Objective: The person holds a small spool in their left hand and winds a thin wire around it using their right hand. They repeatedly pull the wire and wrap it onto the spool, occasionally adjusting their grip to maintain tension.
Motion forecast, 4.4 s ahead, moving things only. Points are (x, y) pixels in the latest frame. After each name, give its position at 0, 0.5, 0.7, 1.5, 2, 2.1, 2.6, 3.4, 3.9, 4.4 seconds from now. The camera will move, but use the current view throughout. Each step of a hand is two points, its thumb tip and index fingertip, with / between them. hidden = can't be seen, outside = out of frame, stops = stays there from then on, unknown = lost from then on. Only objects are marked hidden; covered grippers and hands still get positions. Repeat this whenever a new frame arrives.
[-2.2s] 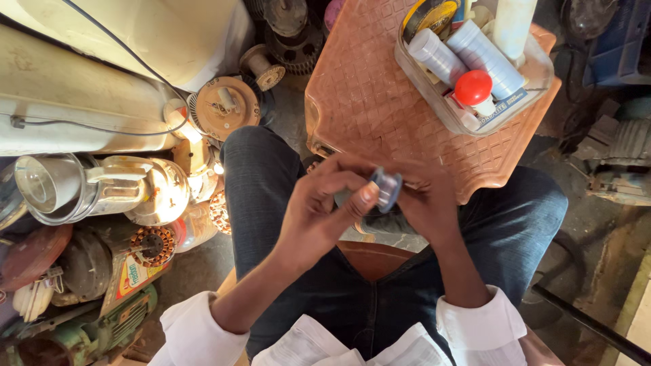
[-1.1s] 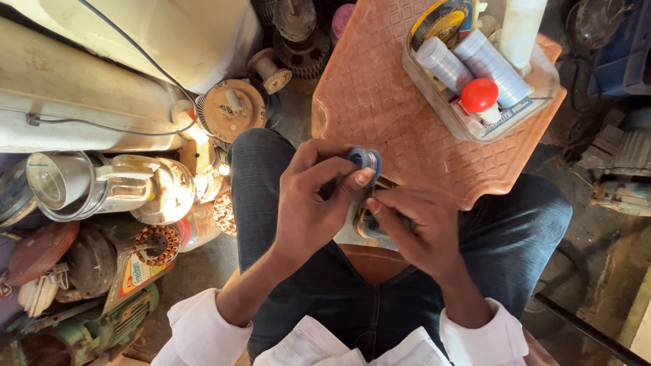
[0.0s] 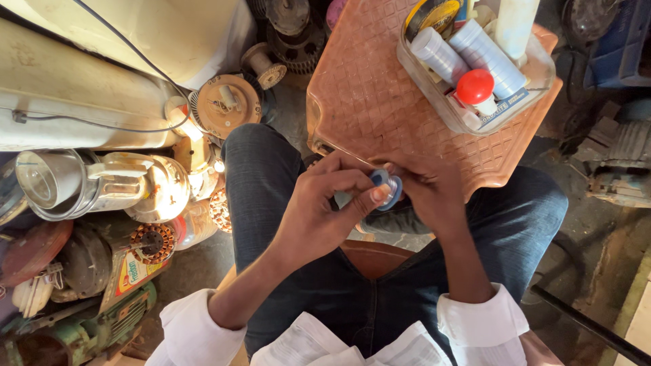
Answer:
small blue spool of silver wire: (387, 188) (369, 172) (361, 160) (389, 196) (364, 164) (366, 169) (390, 195) (376, 178) (386, 191) (366, 165)
left hand: (384, 196)/(375, 196) (378, 182)/(367, 173) (365, 170)/(354, 164) (393, 203)/(379, 203) (363, 168)/(356, 170) (357, 168)/(360, 184) (389, 203)/(378, 206) (366, 179)/(367, 190) (388, 197)/(377, 199) (364, 169)/(356, 172)
right hand: (391, 172)/(381, 155) (402, 187)/(396, 187) (365, 206)/(361, 205) (431, 173)/(417, 180) (353, 216)/(349, 220) (350, 214)/(344, 211) (420, 172)/(410, 173) (362, 193)/(358, 201) (410, 171)/(406, 173) (355, 221)/(353, 220)

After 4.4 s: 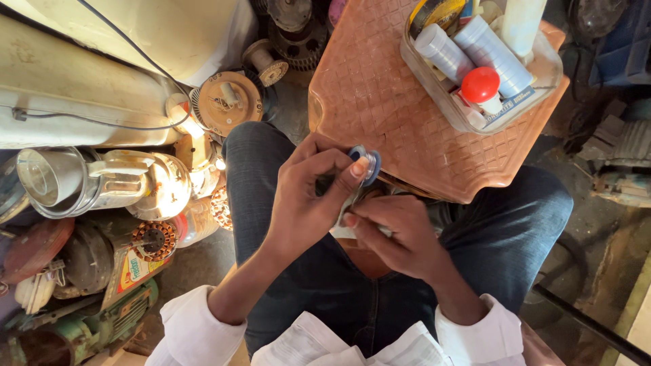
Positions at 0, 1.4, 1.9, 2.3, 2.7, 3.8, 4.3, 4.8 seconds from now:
small blue spool of silver wire: (365, 165) (364, 168) (392, 195) (387, 187) (372, 169) (389, 191) (387, 190) (368, 166)
left hand: (363, 169)/(355, 172) (348, 165)/(361, 181) (386, 200)/(382, 201) (391, 206)/(383, 195) (379, 189)/(367, 175) (395, 211)/(390, 196) (382, 204)/(376, 197) (359, 178)/(362, 176)
right hand: (354, 221)/(352, 220) (364, 195)/(355, 187) (405, 171)/(395, 166) (424, 181)/(419, 189) (391, 195)/(392, 202) (404, 179)/(397, 174) (432, 164)/(419, 163) (356, 219)/(360, 169)

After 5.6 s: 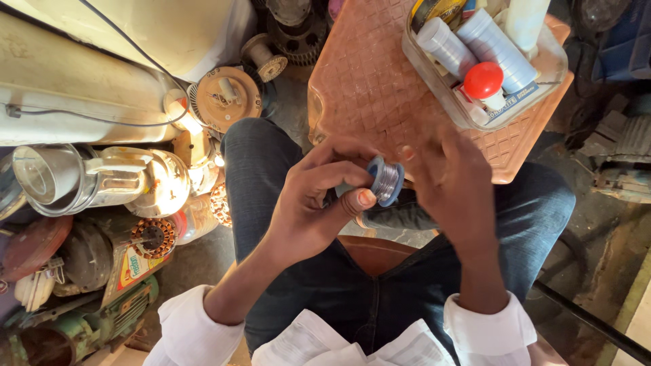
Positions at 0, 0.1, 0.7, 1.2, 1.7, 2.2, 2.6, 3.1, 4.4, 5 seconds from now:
small blue spool of silver wire: (386, 181) (384, 179) (357, 153) (316, 130) (322, 131) (379, 170) (377, 172) (357, 126) (248, 90) (320, 117)
left hand: (375, 198)/(371, 196) (374, 197)/(372, 194) (353, 170)/(346, 166) (313, 148)/(310, 156) (321, 147)/(314, 149) (376, 189)/(365, 177) (375, 199)/(373, 183) (337, 155)/(357, 134) (209, 90)/(265, 76) (294, 118)/(331, 101)
right hand: (415, 148)/(433, 124) (395, 170)/(413, 125) (455, 178)/(425, 200) (396, 204)/(401, 217) (478, 128)/(464, 131) (405, 178)/(399, 170) (376, 196)/(377, 192) (382, 259)/(373, 263) (596, 242)/(595, 239) (411, 172)/(433, 137)

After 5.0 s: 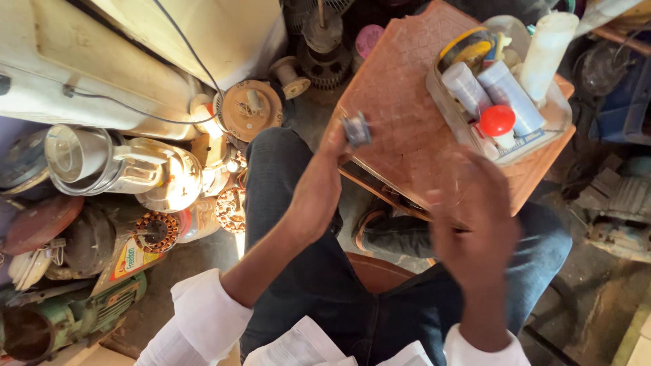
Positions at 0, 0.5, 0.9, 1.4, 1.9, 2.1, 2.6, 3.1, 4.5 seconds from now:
small blue spool of silver wire: (356, 130) (408, 178) (410, 154) (326, 126) (298, 111) (320, 117) (365, 149) (323, 114) (355, 137)
left hand: (334, 127)/(367, 117) (397, 177)/(412, 185) (375, 153)/(400, 153) (300, 102)/(359, 109) (272, 95)/(329, 91) (299, 102)/(348, 102) (354, 142)/(391, 127) (293, 99)/(350, 92) (334, 128)/(377, 120)
right hand: (435, 192)/(461, 162) (424, 185)/(429, 180) (384, 233)/(387, 224) (455, 332)/(453, 340) (616, 237)/(597, 232) (517, 200)/(553, 189) (401, 177)/(400, 173) (596, 208)/(565, 224) (401, 201)/(400, 197)

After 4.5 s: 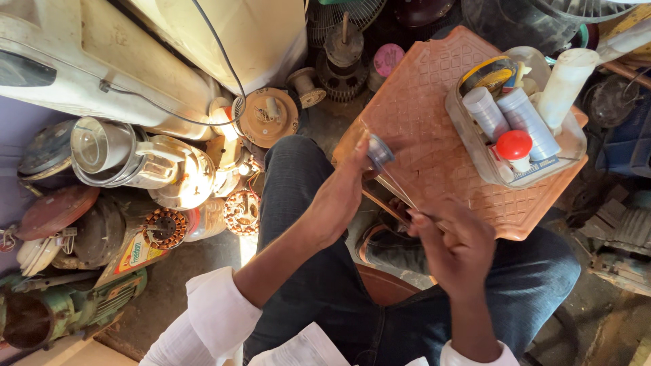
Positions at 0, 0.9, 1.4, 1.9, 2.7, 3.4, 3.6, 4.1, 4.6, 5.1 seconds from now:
small blue spool of silver wire: (377, 151) (346, 127) (373, 143) (386, 156) (367, 145) (358, 136) (371, 146) (380, 152) (359, 135) (342, 121)
left hand: (359, 141)/(399, 137) (318, 115)/(371, 112) (358, 143)/(394, 135) (375, 158)/(405, 144) (345, 136)/(390, 124) (335, 131)/(383, 122) (352, 146)/(391, 129) (369, 151)/(396, 131) (339, 133)/(376, 113) (318, 118)/(364, 103)
right hand: (416, 215)/(416, 211) outside/(642, 235) (395, 201)/(419, 173) (379, 192)/(394, 172) (481, 273)/(483, 268) (540, 208)/(545, 205) (423, 200)/(437, 175) (398, 202)/(400, 197) (484, 250)/(483, 240) (620, 306)/(614, 291)

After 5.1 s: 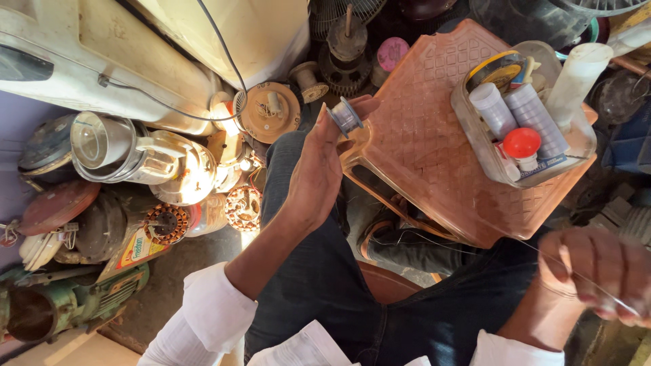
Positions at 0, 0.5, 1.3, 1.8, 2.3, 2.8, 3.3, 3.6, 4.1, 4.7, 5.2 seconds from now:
small blue spool of silver wire: (345, 116) (387, 147) (357, 125) (313, 99) (356, 117) (413, 166) (375, 135) (325, 104) (355, 128) (412, 163) (356, 116)
left hand: (320, 113)/(368, 98) (378, 158)/(408, 146) (333, 121)/(374, 107) (284, 98)/(330, 82) (338, 122)/(373, 110) (413, 188)/(431, 168) (353, 136)/(390, 126) (298, 105)/(342, 93) (335, 129)/(375, 118) (408, 181)/(428, 160) (341, 125)/(368, 106)
right hand: (625, 309)/(620, 294) (407, 202)/(420, 175) (477, 293)/(474, 299) (604, 349)/(584, 344) (463, 207)/(468, 177) (397, 207)/(406, 193) (409, 239)/(415, 236) (448, 245)/(451, 240) (444, 218)/(463, 183) (410, 206)/(409, 196) (459, 214)/(457, 204)

